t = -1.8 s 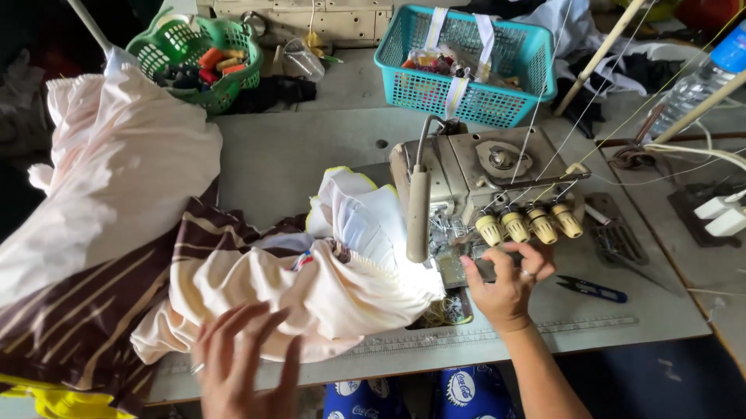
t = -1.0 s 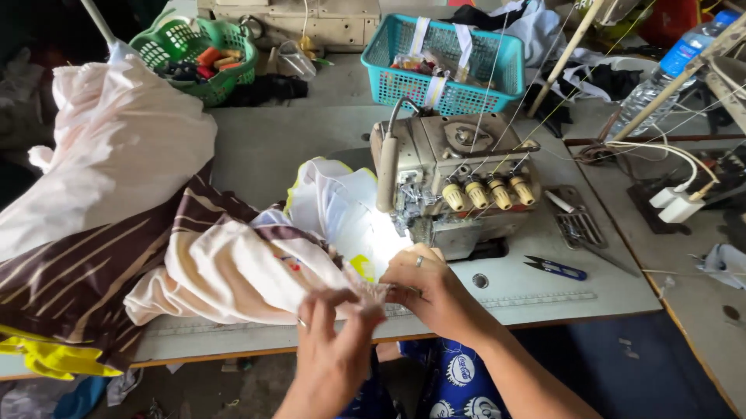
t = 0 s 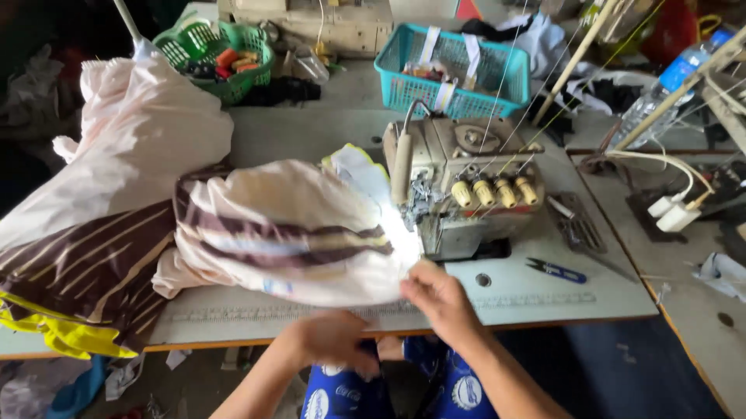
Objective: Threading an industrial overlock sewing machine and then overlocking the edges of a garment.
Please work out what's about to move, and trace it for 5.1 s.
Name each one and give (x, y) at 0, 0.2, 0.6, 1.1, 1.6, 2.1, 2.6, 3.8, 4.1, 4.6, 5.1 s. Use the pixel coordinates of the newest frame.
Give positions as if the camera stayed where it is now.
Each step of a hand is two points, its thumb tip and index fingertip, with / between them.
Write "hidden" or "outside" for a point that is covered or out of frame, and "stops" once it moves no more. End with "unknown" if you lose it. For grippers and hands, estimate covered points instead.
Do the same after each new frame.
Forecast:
cream shorts with brown stripes and yellow trim: (291, 230) (288, 245) (304, 261) (300, 243) (292, 236) (296, 235) (302, 240) (298, 226) (292, 235) (305, 244) (298, 218)
left hand: (374, 372)/(370, 345) (370, 207)/(366, 193) (383, 189)/(379, 181) (374, 158)/(368, 153) (387, 197)/(375, 184) (376, 154)/(367, 150) (387, 201)/(379, 191) (365, 336)/(393, 318) (383, 213)/(376, 192) (387, 185)/(380, 172) (381, 149)/(368, 141)
right hand: (402, 284)/(411, 301) (400, 298)/(407, 314) (413, 375)/(428, 388) (407, 309)/(419, 329) (396, 284)/(416, 306) (409, 279)/(425, 305) (403, 280)/(416, 303) (385, 277)/(392, 291) (386, 301)/(393, 303) (417, 341)/(413, 369) (403, 271)/(399, 284)

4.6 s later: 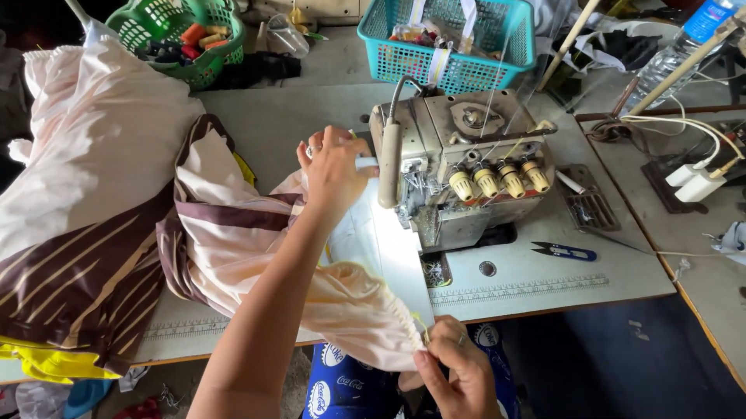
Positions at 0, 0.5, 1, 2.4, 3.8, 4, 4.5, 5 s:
cream shorts with brown stripes and yellow trim: (289, 247) (281, 216) (293, 243) (284, 226) (265, 225) (260, 231) (251, 228) (219, 193)
blue-handled thread snips: (564, 251) (564, 251) (564, 251) (564, 251) (540, 272) (477, 266) (387, 229) (547, 259)
left hand: (377, 172)/(369, 158) (369, 131)/(353, 122) (377, 185)/(370, 177) (372, 155)/(355, 145) (349, 234)/(351, 216) (345, 238)/(349, 225) (341, 230)/(336, 216) (49, 47)/(34, 117)
right hand: (416, 355)/(412, 382) (397, 274)/(394, 287) (412, 339)/(426, 362) (401, 279)/(414, 303) (543, 275)/(545, 274) (486, 264)/(483, 247) (406, 232)/(401, 214) (546, 261)/(555, 254)

